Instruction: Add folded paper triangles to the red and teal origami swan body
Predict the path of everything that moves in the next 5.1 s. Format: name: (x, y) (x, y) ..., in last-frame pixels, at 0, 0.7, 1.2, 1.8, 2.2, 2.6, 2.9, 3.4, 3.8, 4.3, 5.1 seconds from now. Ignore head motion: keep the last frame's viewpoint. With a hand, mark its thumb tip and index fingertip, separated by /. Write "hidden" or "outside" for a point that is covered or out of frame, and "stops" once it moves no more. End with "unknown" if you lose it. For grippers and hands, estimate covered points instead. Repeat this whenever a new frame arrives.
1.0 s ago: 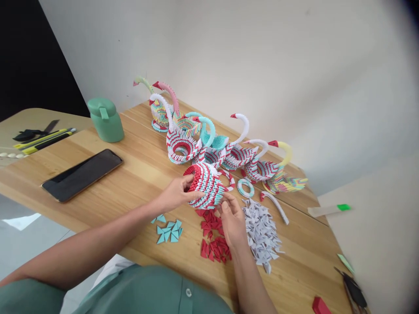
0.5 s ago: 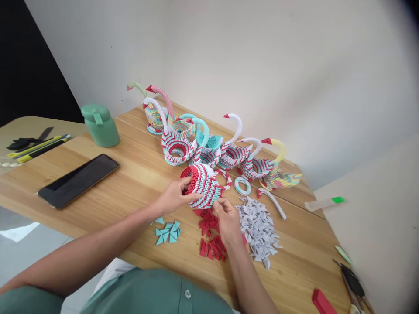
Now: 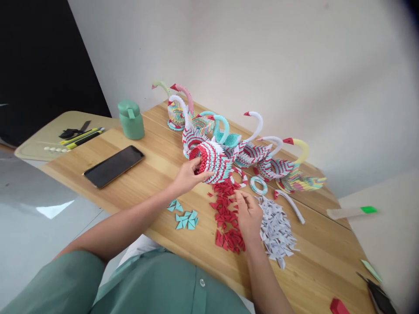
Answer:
red, white and teal origami swan body: (211, 162) (211, 164) (213, 165) (214, 166) (213, 165) (215, 167) (217, 167) (213, 165) (208, 159) (202, 152) (202, 151)
teal folded paper triangle: hidden (215, 266) (215, 266) hidden hidden hidden (205, 213) (224, 202) (208, 207) stops
left hand: (216, 174)/(210, 169) (215, 175)/(210, 171) (217, 176)/(212, 168) (217, 176)/(213, 167) (217, 175)/(212, 169) (217, 178)/(213, 169) (214, 174)/(211, 167) (210, 167)/(210, 159) (206, 159)/(205, 152) (198, 151)/(198, 145) (198, 151)/(197, 146)
right hand: (237, 193)/(232, 191) (196, 212)/(197, 212) (203, 215)/(203, 209) (205, 236)/(201, 238) (207, 222)/(201, 219) (199, 222)/(195, 222) (210, 215)/(208, 213) (230, 202)/(228, 201) (234, 185)/(224, 178) (233, 195)/(219, 189) (232, 179)/(223, 174)

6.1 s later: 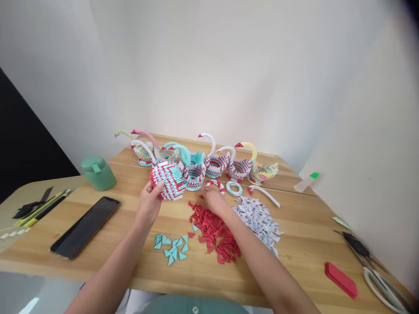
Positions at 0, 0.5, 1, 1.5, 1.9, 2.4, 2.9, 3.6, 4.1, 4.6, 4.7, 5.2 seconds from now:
red, white and teal origami swan body: (168, 181) (167, 180) (167, 181) (169, 180) (169, 182) (177, 184) (188, 191) stops
teal folded paper triangle: (185, 238) (185, 238) (185, 238) (185, 238) (183, 239) (186, 229) (209, 208) (213, 209) (213, 209) (221, 201) (223, 199) (225, 198)
left hand: (164, 181)/(163, 175) (163, 181)/(163, 175) (163, 181)/(163, 176) (164, 182)/(165, 176) (165, 182)/(165, 177) (174, 189)/(173, 178) (183, 196)/(183, 185) (185, 196)/(185, 186) stops
right hand: (207, 198)/(201, 199) (225, 201)/(216, 202) (206, 212)/(200, 213) (190, 236)/(191, 232) (185, 237)/(181, 237) (191, 227)/(187, 228) (209, 211)/(209, 206) (214, 210)/(210, 202) (215, 209)/(211, 202) (224, 200)/(223, 198) (225, 199)/(224, 196) (228, 199)/(225, 195)

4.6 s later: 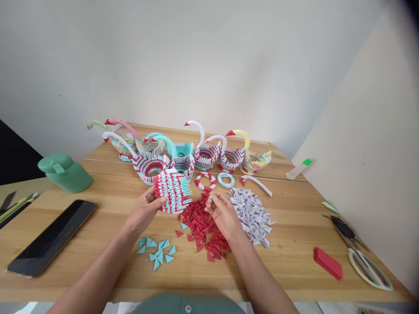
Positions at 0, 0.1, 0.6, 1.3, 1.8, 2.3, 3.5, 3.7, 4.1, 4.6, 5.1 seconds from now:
red, white and teal origami swan body: (172, 191) (172, 191) (173, 191) (169, 192) (155, 191) (135, 210) (178, 206) (179, 204) (181, 203) (182, 200) (183, 200)
teal folded paper triangle: (210, 197) (212, 195) (214, 194) (213, 196) (214, 196) (211, 197) (199, 212) stops
left hand: (168, 196)/(169, 184) (168, 196)/(169, 185) (167, 197)/(170, 185) (160, 190)/(165, 183) (143, 176)/(153, 176) (121, 192)/(133, 194) (174, 207)/(178, 190) (175, 207)/(180, 190) (177, 207)/(182, 192) (178, 206)/(183, 190) (179, 207)/(185, 191)
right hand: (213, 196)/(211, 195) (214, 196)/(213, 192) (217, 195)/(214, 191) (212, 199)/(213, 193) (214, 199)/(213, 193) (211, 199)/(208, 193) (198, 211)/(200, 210) stops

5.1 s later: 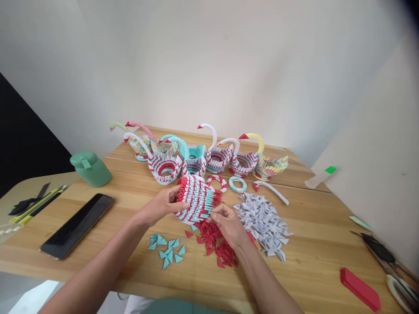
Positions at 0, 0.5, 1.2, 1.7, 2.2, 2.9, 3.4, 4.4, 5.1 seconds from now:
right hand: (211, 214)/(214, 215) (212, 212)/(214, 212) (208, 214)/(211, 203) (207, 211)/(210, 197) (214, 205)/(208, 209) (213, 206)/(208, 213) (207, 212)/(205, 215) stops

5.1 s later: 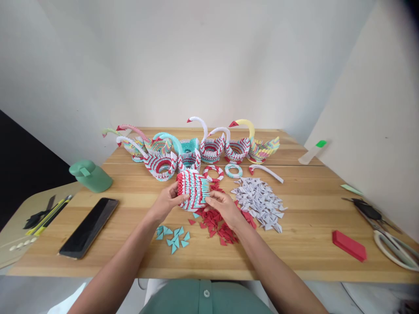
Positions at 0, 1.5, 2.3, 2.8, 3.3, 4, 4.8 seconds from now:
red, white and teal origami swan body: (193, 190) (195, 186) (197, 188) (198, 191) (193, 193) (186, 195) (185, 189)
left hand: (191, 196)/(192, 181) (195, 199)/(192, 182) (198, 206)/(197, 196) (176, 210)/(194, 193) unknown
right hand: (205, 198)/(205, 200) (207, 197)/(205, 197) (210, 196)/(208, 194) (210, 211)/(204, 206) (213, 197)/(204, 183) (196, 206)/(193, 202) (198, 202)/(192, 197)

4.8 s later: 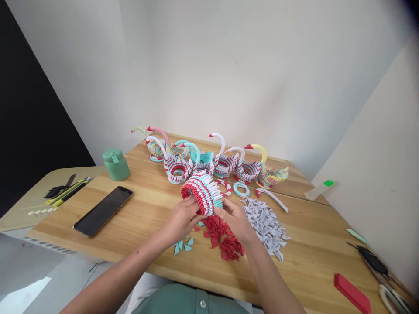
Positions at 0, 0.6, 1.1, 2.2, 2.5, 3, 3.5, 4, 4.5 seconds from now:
red, white and teal origami swan body: (202, 194) (198, 195) (203, 199) (212, 202) (208, 201) (208, 199) (209, 196) (207, 197) (212, 199)
left hand: (207, 215)/(207, 213) (198, 196)/(200, 195) (202, 198)/(207, 200) (209, 206)/(211, 201) (209, 207)/(210, 200) (208, 205)/(208, 198) (214, 205)/(210, 195) (205, 193)/(207, 191) (200, 189)/(209, 190)
right hand: (215, 207)/(208, 202) (223, 200)/(210, 195) (212, 205)/(206, 205) (219, 208)/(213, 200) (234, 200)/(221, 197) (221, 207)/(217, 206) (223, 204)/(221, 209) (220, 209)/(213, 201) (220, 212)/(215, 205)

